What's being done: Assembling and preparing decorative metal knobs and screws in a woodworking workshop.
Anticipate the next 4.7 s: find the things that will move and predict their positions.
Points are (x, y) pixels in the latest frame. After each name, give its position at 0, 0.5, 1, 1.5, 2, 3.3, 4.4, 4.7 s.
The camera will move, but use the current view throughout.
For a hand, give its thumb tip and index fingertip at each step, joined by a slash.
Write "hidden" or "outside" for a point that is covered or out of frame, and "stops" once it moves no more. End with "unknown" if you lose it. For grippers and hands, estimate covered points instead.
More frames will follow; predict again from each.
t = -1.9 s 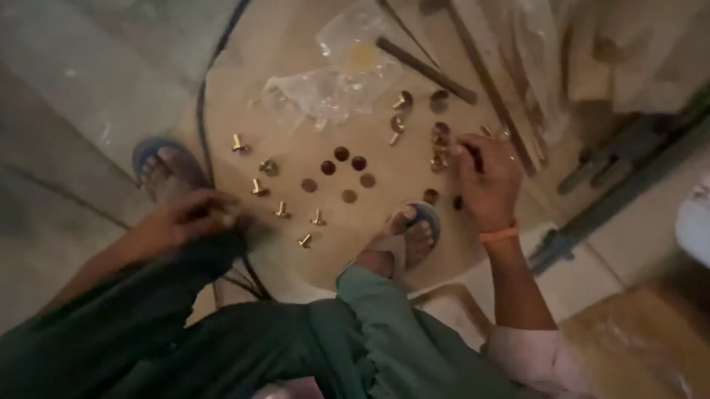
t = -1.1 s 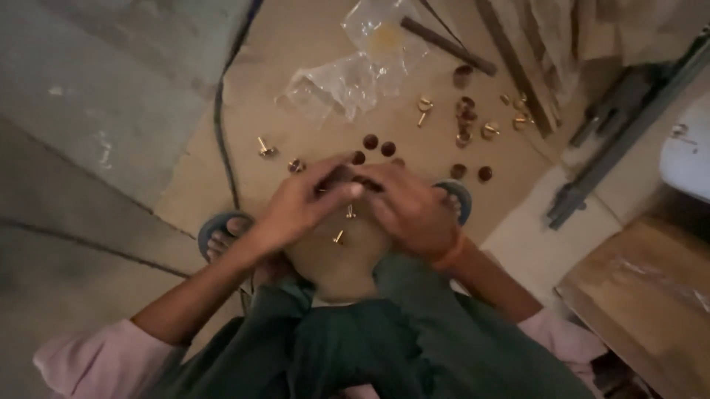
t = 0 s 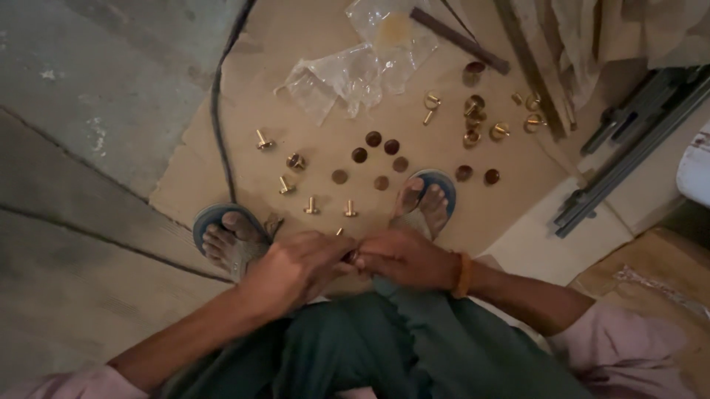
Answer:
brass knob with threaded stem: (352, 257) (348, 260) (350, 249) hidden hidden hidden (425, 147) (425, 147)
left hand: (341, 271)/(350, 241) (345, 273)/(350, 249) (341, 262)/(349, 234) (337, 275)/(367, 248) (346, 284)/(374, 264) (366, 276)/(377, 240) (355, 231)/(356, 210) (362, 217)/(355, 176)
right hand: (361, 263)/(364, 270) (359, 266)/(364, 271) (365, 255)/(357, 250) (373, 262)/(368, 273) (375, 272)/(367, 282) (387, 262)/(384, 260) (470, 111)/(481, 96) (391, 212)/(388, 204)

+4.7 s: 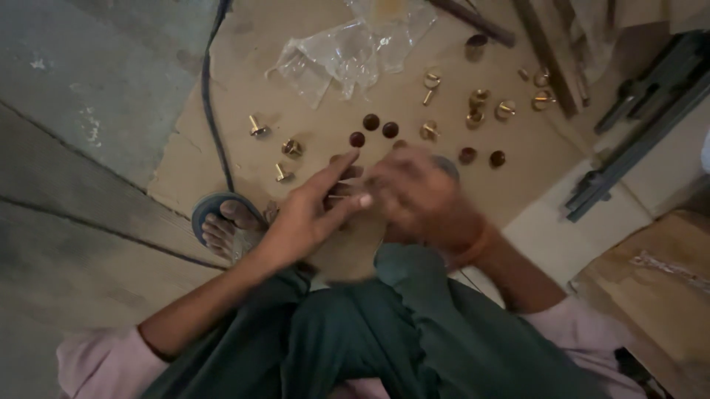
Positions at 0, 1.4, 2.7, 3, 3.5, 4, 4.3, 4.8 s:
brass knob with threaded stem: hidden (389, 267) (304, 122) (312, 124) stops
brass cup-shaped knob: (476, 47) (476, 47) (474, 43) (486, 48) (327, 178) (329, 215) (334, 210) (343, 201)
left hand: (359, 200)/(351, 156) (353, 285)/(391, 253) (302, 137)/(297, 107) (303, 143)/(303, 117) (331, 187)/(335, 150) (327, 216)/(347, 178) (338, 239)/(368, 203) (382, 224)/(374, 213)
right hand: (389, 194)/(385, 186) (397, 278)/(401, 281) (474, 54)/(487, 25) (485, 51)/(492, 28) (352, 178)/(353, 146) (372, 188)/(373, 200) (391, 210)/(389, 228) (393, 227)/(381, 221)

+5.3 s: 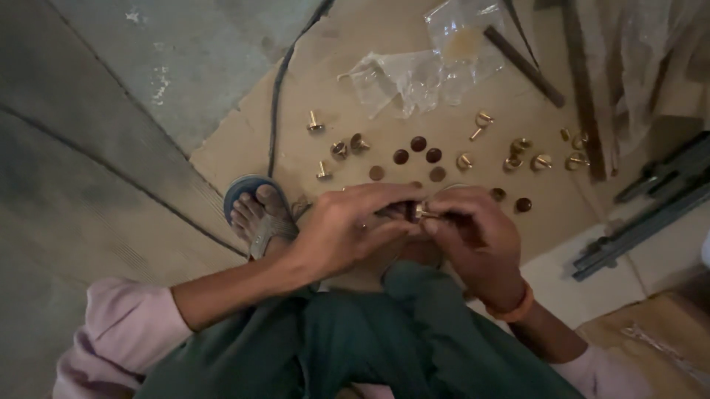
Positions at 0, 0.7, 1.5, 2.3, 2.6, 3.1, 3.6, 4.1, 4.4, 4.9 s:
brass cup-shaped knob: (419, 211) (410, 205) (400, 201) (370, 189) (327, 172) outside outside outside outside (205, 49)
left hand: (407, 231)/(420, 187) (400, 221)/(415, 185) (390, 217)/(401, 185) (364, 187)/(379, 174) (326, 169)/(338, 165) (269, 140)/(284, 134) (260, 135)/(277, 129) (265, 133)/(280, 127) (265, 133)/(283, 129) (222, 115)/(241, 88)
right hand: (434, 222)/(435, 207) (424, 212)/(432, 201) (416, 206)/(413, 194) (426, 164)/(424, 143) (368, 186)/(360, 154) outside outside outside outside (248, 57)/(234, 19)

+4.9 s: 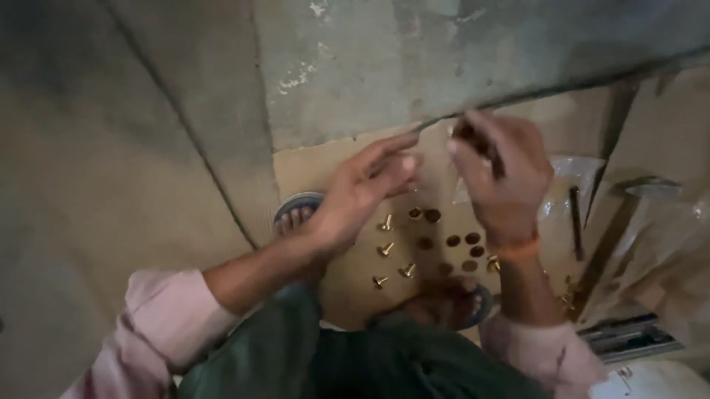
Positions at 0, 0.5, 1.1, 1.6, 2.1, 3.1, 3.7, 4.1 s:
brass cup-shaped knob: (464, 133) (474, 214) (509, 257) (475, 226) (465, 196) (473, 206) stops
small brown disc insert: hidden (464, 210) (514, 269) (485, 306) (489, 300) (507, 294) (479, 297) (477, 291)
left hand: (406, 164)/(412, 143) (448, 205)/(465, 193) (490, 248)/(502, 235) (472, 225)/(474, 213) (456, 194)/(466, 183) (491, 299)/(521, 273) (469, 306)/(482, 291) (468, 300)/(479, 285)
right hand: (454, 137)/(472, 112) (465, 226)/(486, 199) (511, 283)/(529, 254) (486, 323)/(494, 297) (494, 306)/(495, 288) (513, 298)/(523, 293) (593, 256)/(610, 243) (593, 242)/(605, 229)

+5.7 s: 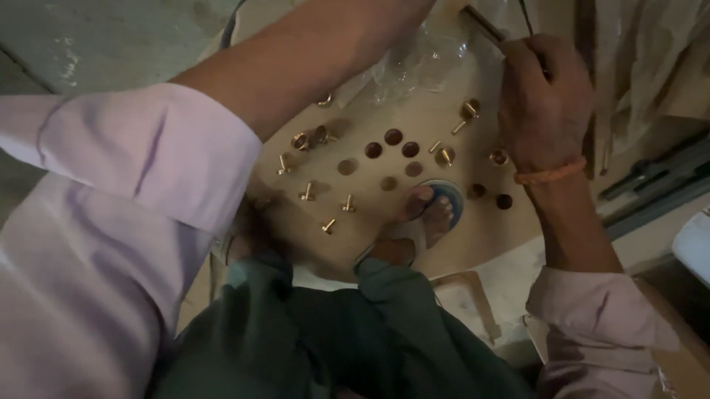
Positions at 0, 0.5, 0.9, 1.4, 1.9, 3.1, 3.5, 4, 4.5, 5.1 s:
small brown disc insert: hidden hidden hidden (396, 54) (405, 71) (442, 130) (444, 128) (444, 125) (439, 128) (441, 133)
dark brown applicator stick: (508, 47) (518, 75) (537, 94) (527, 87) (532, 85) (517, 205) (503, 208) (501, 205) (511, 220) (511, 221)
right hand: (521, 70)/(512, 52) (517, 88)/(526, 68) (545, 100)/(545, 80) (524, 102)/(535, 72) (530, 98)/(543, 69) (528, 189)/(547, 181) (527, 187)/(538, 181) (530, 193)/(542, 185) (533, 201)/(548, 191) (532, 208)/(547, 195)

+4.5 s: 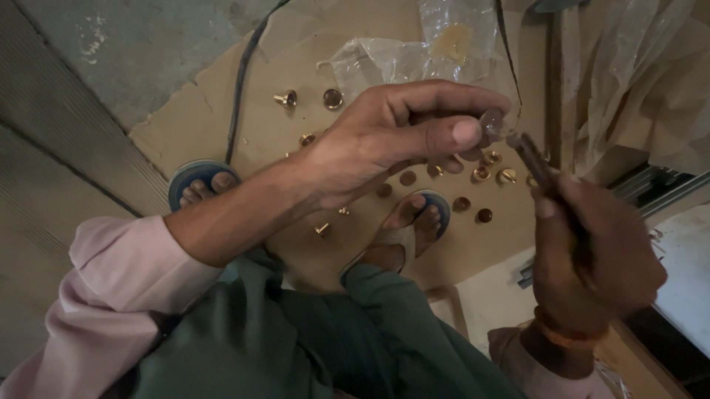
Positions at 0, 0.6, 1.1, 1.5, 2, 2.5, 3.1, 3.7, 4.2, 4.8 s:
small brown disc insert: (491, 124) (493, 128) (494, 130) (493, 129) (491, 130) (489, 129) (489, 125) (488, 131) (426, 123) (366, 173)
dark brown applicator stick: (552, 194) (553, 195) (547, 193) (542, 193) (540, 190) (542, 194) (551, 200) (539, 200) (570, 136) (491, 95)
left hand: (458, 136)/(493, 109) (462, 139)/(495, 116) (463, 140)/(496, 120) (459, 139)/(493, 118) (460, 137)/(497, 113) (458, 134)/(495, 114) (460, 134)/(496, 114) (459, 139)/(494, 118) (410, 132)/(434, 107) (349, 176)/(364, 159)
right hand: (546, 198)/(562, 187) (545, 204)/(561, 190) (544, 200)/(559, 188) (541, 199)/(557, 185) (543, 194)/(560, 184) (545, 200)/(559, 186) (546, 204)/(564, 186) (537, 204)/(552, 178) (546, 156)/(559, 135) (476, 136)/(485, 111)

